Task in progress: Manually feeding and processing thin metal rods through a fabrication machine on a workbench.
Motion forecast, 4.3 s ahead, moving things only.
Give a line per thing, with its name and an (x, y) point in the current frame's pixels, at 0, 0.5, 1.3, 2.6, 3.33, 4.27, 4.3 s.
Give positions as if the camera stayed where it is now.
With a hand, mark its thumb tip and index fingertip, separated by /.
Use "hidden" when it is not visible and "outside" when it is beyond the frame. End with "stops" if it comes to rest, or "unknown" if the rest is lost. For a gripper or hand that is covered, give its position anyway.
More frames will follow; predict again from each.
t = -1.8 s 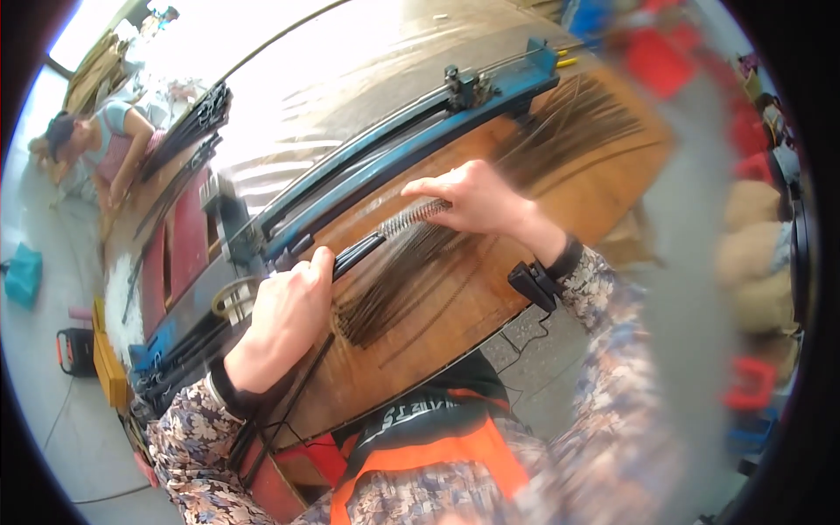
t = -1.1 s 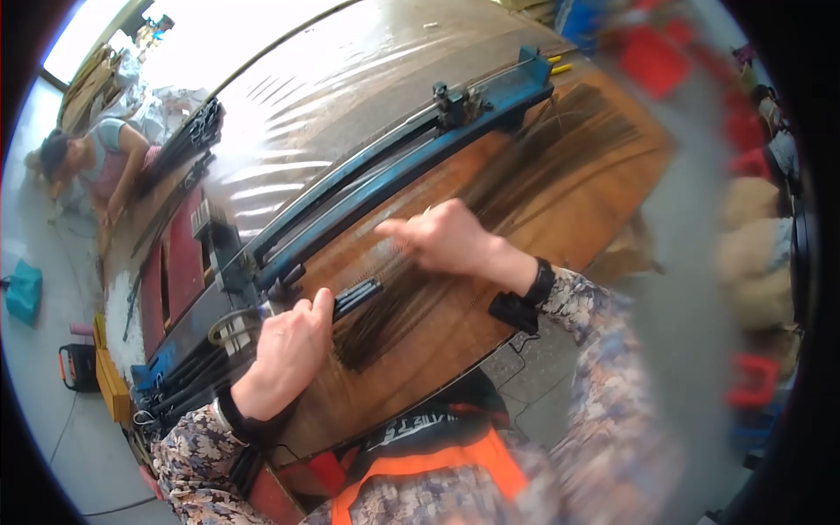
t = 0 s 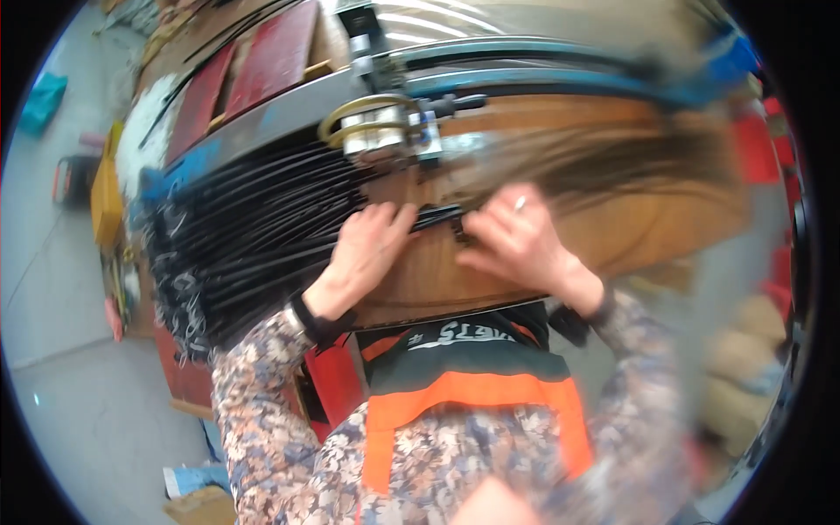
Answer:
bundle of black rods: (328, 252) (313, 281) stops
black rod shaft: hidden hidden (258, 274) (318, 174) (238, 195) (158, 216) (155, 221)
long coil spring: hidden hidden hidden (577, 186) (543, 174) outside outside
left hand: (408, 231)/(408, 211) (335, 216)/(329, 210) (306, 243)/(294, 242) (345, 183)/(388, 152) (257, 201)/(285, 168) (176, 192)/(167, 170) (174, 204)/(165, 182)
right hand: (470, 258)/(475, 224) (451, 311)/(439, 304) (344, 222)/(333, 212) (484, 171)/(504, 120) (452, 186)/(448, 181) (438, 71)/(426, 66) (429, 73)/(419, 68)

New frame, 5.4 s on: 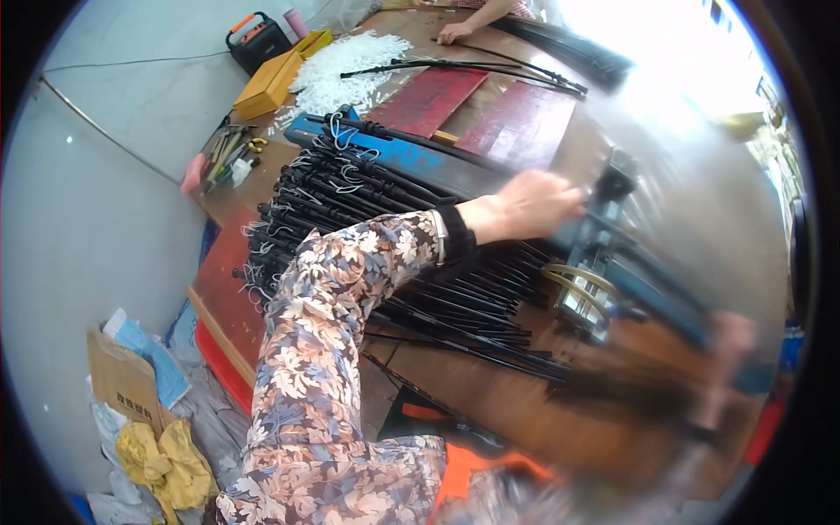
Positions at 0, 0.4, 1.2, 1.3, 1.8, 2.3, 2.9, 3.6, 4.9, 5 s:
black rod shaft: (486, 163) (494, 164) (498, 177) (497, 172) (475, 134) hidden hidden hidden hidden hidden
black rod shaft: hidden hidden hidden hidden hidden (447, 333) (494, 285) (341, 170) (478, 169) (470, 167)
long coil spring: hidden hidden hidden hidden hidden (635, 404) (667, 377) (590, 90) (650, 266) (655, 269)
left hand: (573, 212)/(571, 206) (575, 215)/(570, 212) (558, 207)/(548, 202) (563, 203)/(551, 198) (492, 250)/(496, 243) (489, 355)/(495, 349) (533, 305)/(559, 304) (367, 172)/(377, 150) (565, 215)/(551, 210) (562, 211)/(547, 207)
right hand: (722, 318)/(724, 321) (721, 326)/(723, 325) (622, 329)/(627, 314) (624, 324)/(626, 313) (543, 386)/(554, 376) (554, 379)/(569, 374) (643, 357)/(658, 340) (582, 200)/(583, 196) (696, 333)/(700, 318) (670, 344)/(676, 328)

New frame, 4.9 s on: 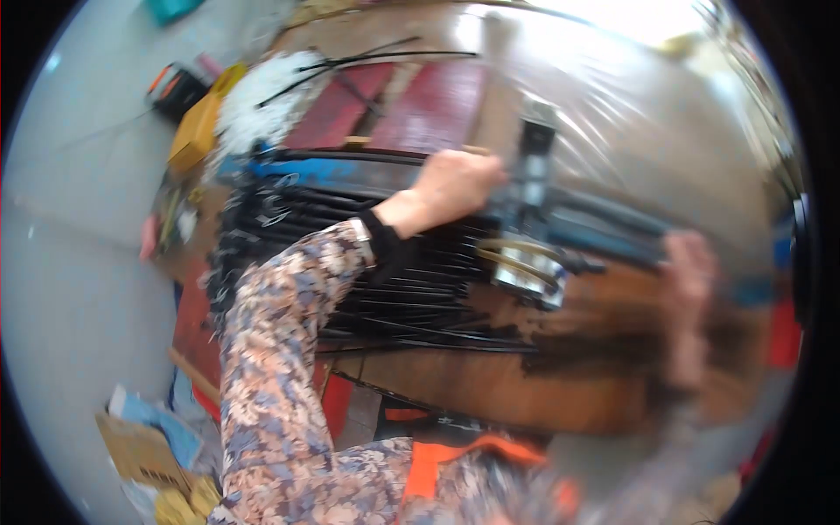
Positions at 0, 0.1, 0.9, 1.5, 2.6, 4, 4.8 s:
black rod shaft: (407, 155) (398, 156) (437, 152) (375, 99) hidden hidden hidden
black rod shaft: hidden hidden hidden hidden (421, 314) (399, 191) (457, 237)
long coil spring: hidden hidden hidden hidden (623, 351) (646, 295) (643, 334)
left hand: (508, 179)/(492, 177) (503, 175)/(487, 175) (496, 167)/(485, 162) (434, 254)/(427, 243) (452, 329)/(472, 317) (407, 203)/(453, 190) (455, 234)/(493, 231)
right hand: (678, 267)/(679, 251) (652, 284)/(654, 267) (596, 285)/(601, 283) (539, 330)/(536, 321) (540, 341)/(552, 319) (601, 299)/(606, 266) (571, 290)/(591, 263)

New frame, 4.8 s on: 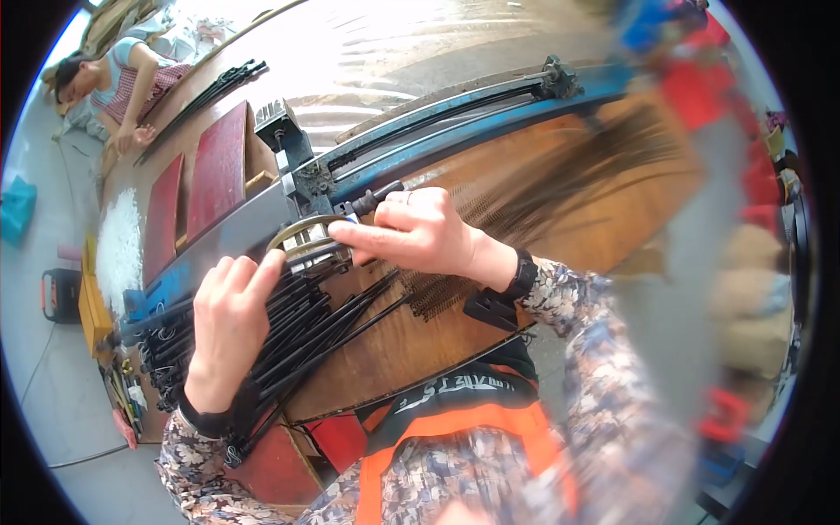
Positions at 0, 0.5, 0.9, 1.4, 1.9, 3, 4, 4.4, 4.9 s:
black rod shaft: (243, 282) (226, 290) (114, 298) (136, 327) (140, 306) (205, 232) (221, 223) (174, 218) hidden
long coil spring: (466, 203) (451, 178) (291, 73) (184, 103) (191, 89) (399, 126) hidden hidden hidden
left hand: (243, 280)/(261, 255) (224, 295)/(236, 266) (121, 298)/(114, 284) (140, 323)/(130, 303) (148, 290)/(141, 271) (286, 184)/(279, 190) (273, 189)/(267, 192) (218, 201)/(211, 194) (319, 337)/(322, 303)
right hand: (368, 232)/(349, 203) (356, 227)/(344, 185) (364, 144)/(354, 133) (273, 174)/(278, 170) (275, 161)/(278, 160) (516, 84)/(516, 81) (416, 198)/(406, 188) (425, 298)/(422, 285) (429, 257)/(421, 229)

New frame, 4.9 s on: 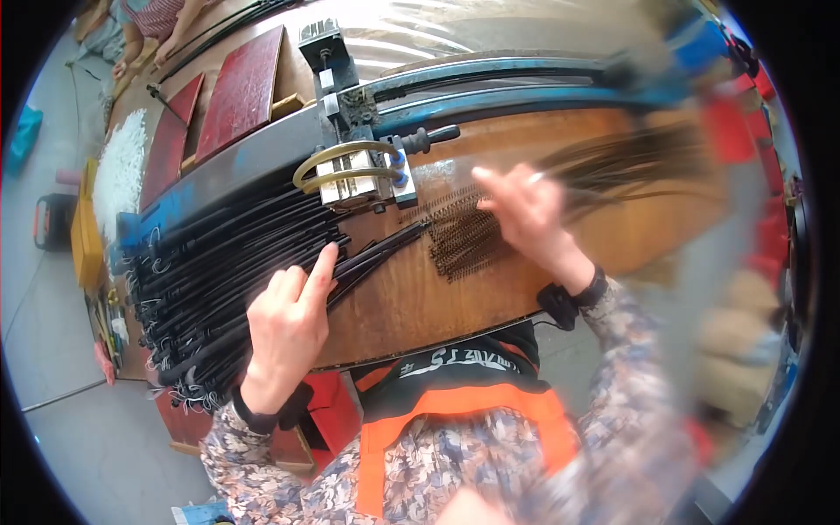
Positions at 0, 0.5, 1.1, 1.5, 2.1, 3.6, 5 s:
black rod shaft: (289, 295) (75, 235) (126, 262) (199, 153) (212, 152) hidden hidden
long coil spring: (538, 177) outside (199, 35) (450, 63) (455, 70) hidden hidden
black rod shaft: hidden hidden hidden hidden hidden (298, 281) (207, 231)
long coil spring: hidden hidden hidden hidden hidden (542, 174) (536, 122)
left hand: (328, 284)/(339, 244) (93, 210)/(84, 207) (141, 239)/(131, 225) (290, 114)/(293, 103) (309, 112)/(301, 117) (347, 272)/(350, 250) (254, 219)/(251, 197)
right hand: (464, 213)/(464, 180) (399, 74)/(388, 64) (324, 86)/(327, 82) (578, 56)/(578, 54) (561, 76)/(551, 57) (466, 200)/(459, 174) (586, 151)/(593, 148)

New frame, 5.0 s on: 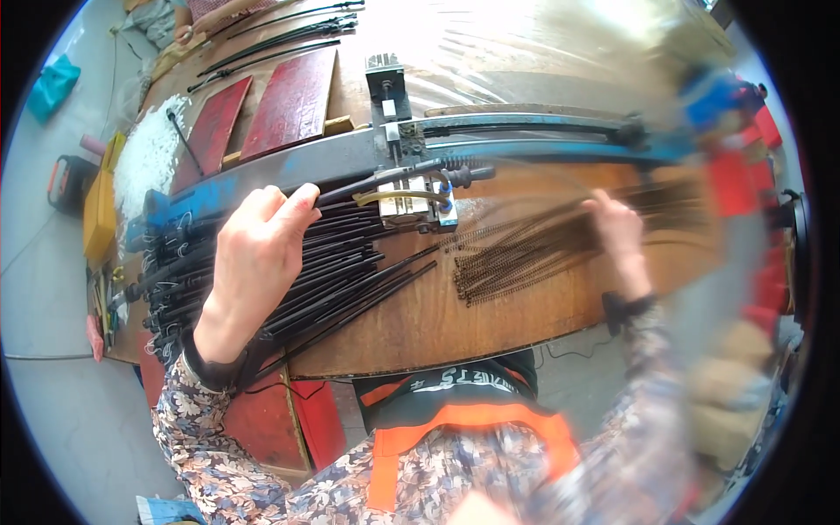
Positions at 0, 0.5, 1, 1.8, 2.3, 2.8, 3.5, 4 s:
black rod shaft: (276, 214) (180, 206) (169, 236) (240, 162) (249, 161) (280, 148) (221, 120) hidden
long coil spring: (551, 171) (442, 28) (276, 78) (493, 121) (478, 122) hidden hidden hidden
black rod shaft: hidden hidden hidden hidden hidden hidden (322, 315) (273, 262)
long coil spring: hidden hidden hidden hidden hidden hidden (539, 218) (527, 169)
left hand: (311, 216)/(315, 196) (207, 195)/(204, 172) (192, 220)/(187, 200) (352, 137)/(350, 137) (359, 137)/(347, 141) (364, 133)/(352, 137) (366, 281)/(360, 259) (310, 244)/(320, 227)
right hand: (590, 200)/(596, 197) (395, 107)/(391, 108) (370, 123)/(373, 121) (589, 119)/(592, 117) (541, 161)/(536, 146) (499, 191)/(492, 176) (459, 253)/(458, 240) (536, 192)/(531, 169)

